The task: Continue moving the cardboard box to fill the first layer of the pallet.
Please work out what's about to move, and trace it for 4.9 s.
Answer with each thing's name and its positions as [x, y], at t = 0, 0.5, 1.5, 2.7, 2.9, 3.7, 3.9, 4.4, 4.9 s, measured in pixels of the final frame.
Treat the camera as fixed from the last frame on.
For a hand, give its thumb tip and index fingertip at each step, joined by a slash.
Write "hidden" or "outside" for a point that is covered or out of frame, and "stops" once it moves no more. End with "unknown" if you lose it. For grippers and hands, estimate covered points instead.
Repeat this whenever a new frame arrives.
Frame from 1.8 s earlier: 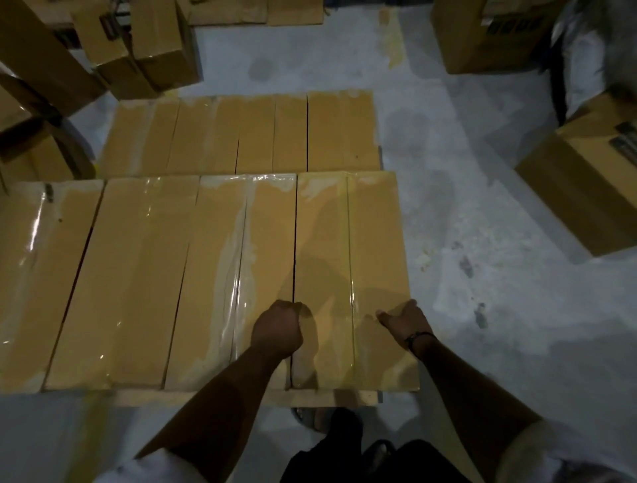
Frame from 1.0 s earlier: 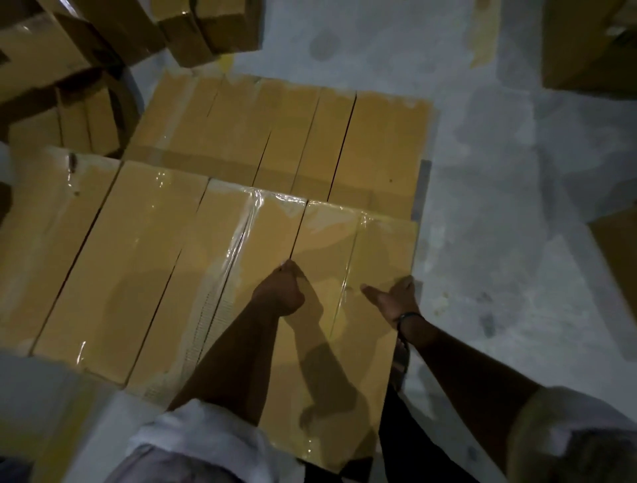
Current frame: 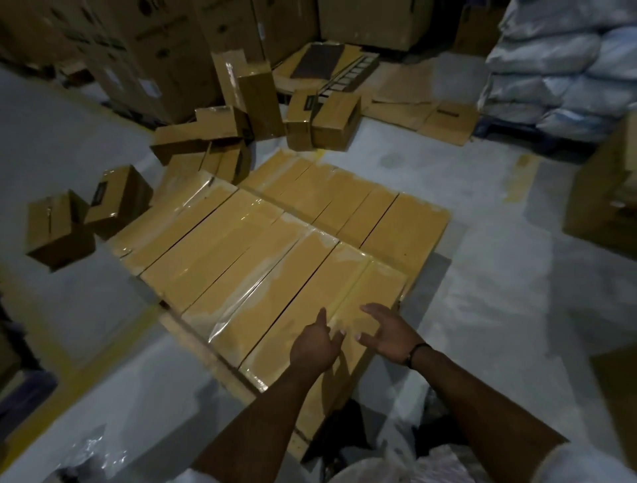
taped brown Crompton carton: [617, 393] [617, 393] [617, 393] outside outside [585, 446] [575, 447] [571, 349] [526, 296]
left hand: [346, 326]/[323, 304] [455, 270]/[435, 261] outside outside outside outside [621, 372]/outside [624, 283]/outside [598, 185]/outside
right hand: [357, 334]/[362, 306] [477, 272]/[478, 258] outside outside outside [623, 385]/[583, 389] [605, 371]/[569, 383] [620, 307]/[577, 323] [584, 208]/[539, 219]

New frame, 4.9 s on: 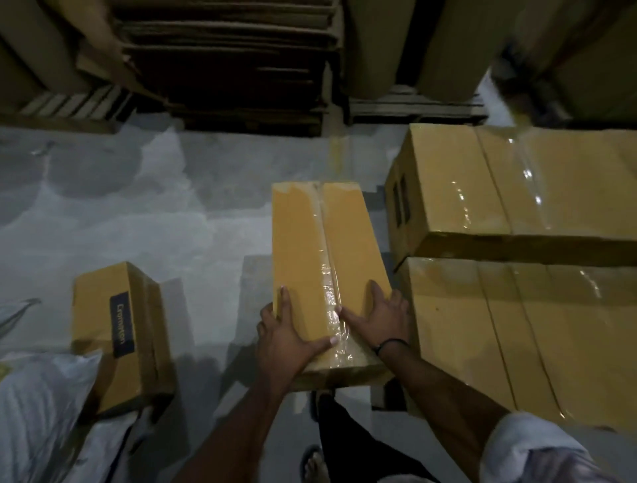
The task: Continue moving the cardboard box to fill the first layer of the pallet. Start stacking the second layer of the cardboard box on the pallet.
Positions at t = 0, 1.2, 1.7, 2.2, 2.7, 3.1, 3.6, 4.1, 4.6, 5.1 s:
taped brown Crompton carton: [326, 277] outside [544, 349] [512, 331] [528, 327] [523, 322] [511, 327] [516, 326] [520, 327] [531, 333]
left hand: [339, 339]/[280, 285] outside/[594, 400] [531, 417]/[469, 357] [494, 350]/[449, 313] [506, 342]/[472, 306] [499, 338]/[460, 304] [475, 340]/[450, 306] [491, 402]/[471, 351] [480, 435]/[481, 378] [489, 411]/[475, 365]
right hand: [340, 307]/[374, 283] outside [564, 400]/[580, 373] [526, 345]/[538, 325] [530, 335]/[535, 314] [528, 333]/[530, 314] [524, 335]/[523, 315] [530, 392]/[525, 356] [553, 440]/[540, 383] [537, 406]/[535, 363]

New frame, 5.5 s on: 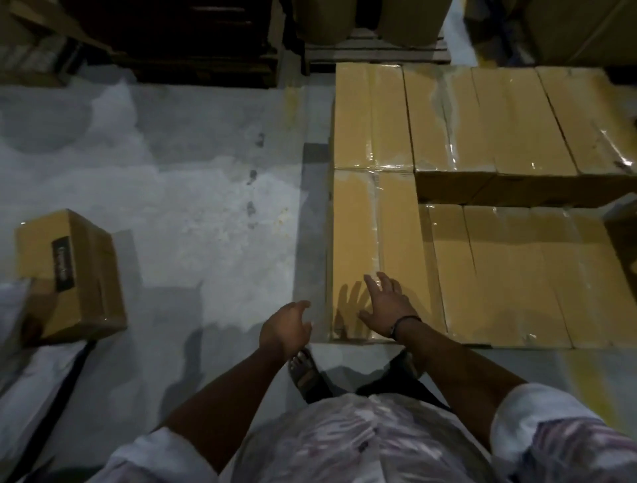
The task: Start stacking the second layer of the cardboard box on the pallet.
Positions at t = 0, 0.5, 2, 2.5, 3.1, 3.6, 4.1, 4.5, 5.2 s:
taped brown Crompton carton: [72, 276] [72, 276] [72, 276] [72, 276] [72, 276] [83, 278] [92, 283] [158, 262] [166, 257]
left hand: [311, 321]/[306, 299] [298, 303]/[292, 293] [136, 316]/[130, 313] [35, 292]/[36, 290] [41, 255]/[45, 260] [28, 275]/[21, 285] [39, 271]/[23, 290] [83, 258]/[94, 267] [120, 258]/[102, 265]
right hand: [358, 312]/[367, 274] [346, 301]/[350, 263] [191, 273]/[186, 240] [71, 259]/[86, 236] [55, 253]/[68, 244] [63, 276]/[68, 267] [61, 262]/[87, 256] [118, 229]/[144, 238] [129, 239]/[153, 233]

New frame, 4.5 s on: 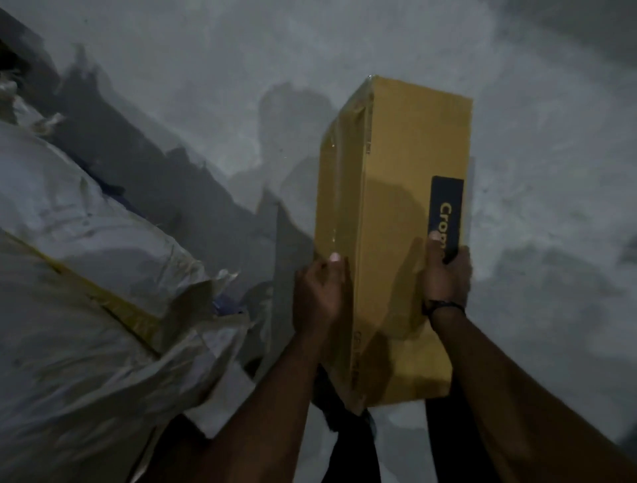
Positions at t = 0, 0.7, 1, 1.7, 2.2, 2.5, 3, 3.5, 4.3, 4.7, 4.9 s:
taped brown Crompton carton: [393, 239] [409, 245] [476, 353] hidden hidden hidden hidden hidden hidden outside outside
left hand: [336, 254]/[342, 278] [401, 300]/[343, 251] outside/[407, 349] unknown
right hand: [435, 229]/[446, 246] [448, 274]/[483, 263] [598, 482]/outside unknown

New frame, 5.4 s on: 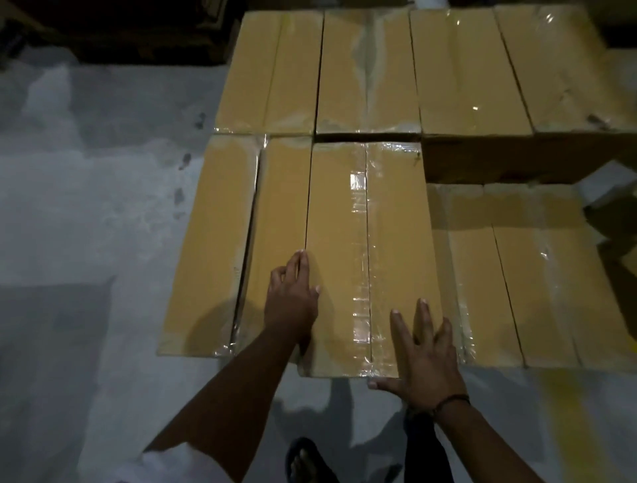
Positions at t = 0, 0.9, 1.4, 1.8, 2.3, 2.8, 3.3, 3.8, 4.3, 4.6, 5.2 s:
left hand: [318, 287]/[301, 253] [331, 279]/[307, 239] outside/[331, 397] outside outside unknown
right hand: [369, 384]/[401, 310] [407, 300]/[445, 283] outside/[583, 464] outside outside unknown

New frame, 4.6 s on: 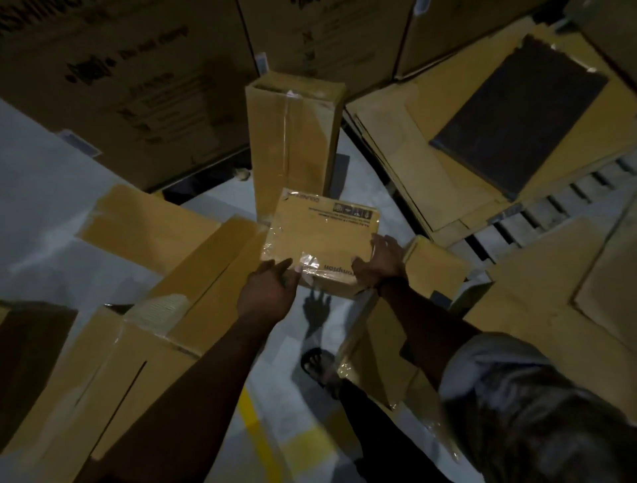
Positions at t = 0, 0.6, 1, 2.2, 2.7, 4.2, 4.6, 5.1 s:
taped brown Crompton carton: [320, 239] [321, 309] [320, 341] outside outside outside outside outside
left hand: [298, 263]/[289, 258] [292, 261]/[266, 245] [297, 382]/[264, 333] unknown
right hand: [352, 260]/[373, 238] [342, 287]/[360, 275] [320, 382]/[332, 347] unknown

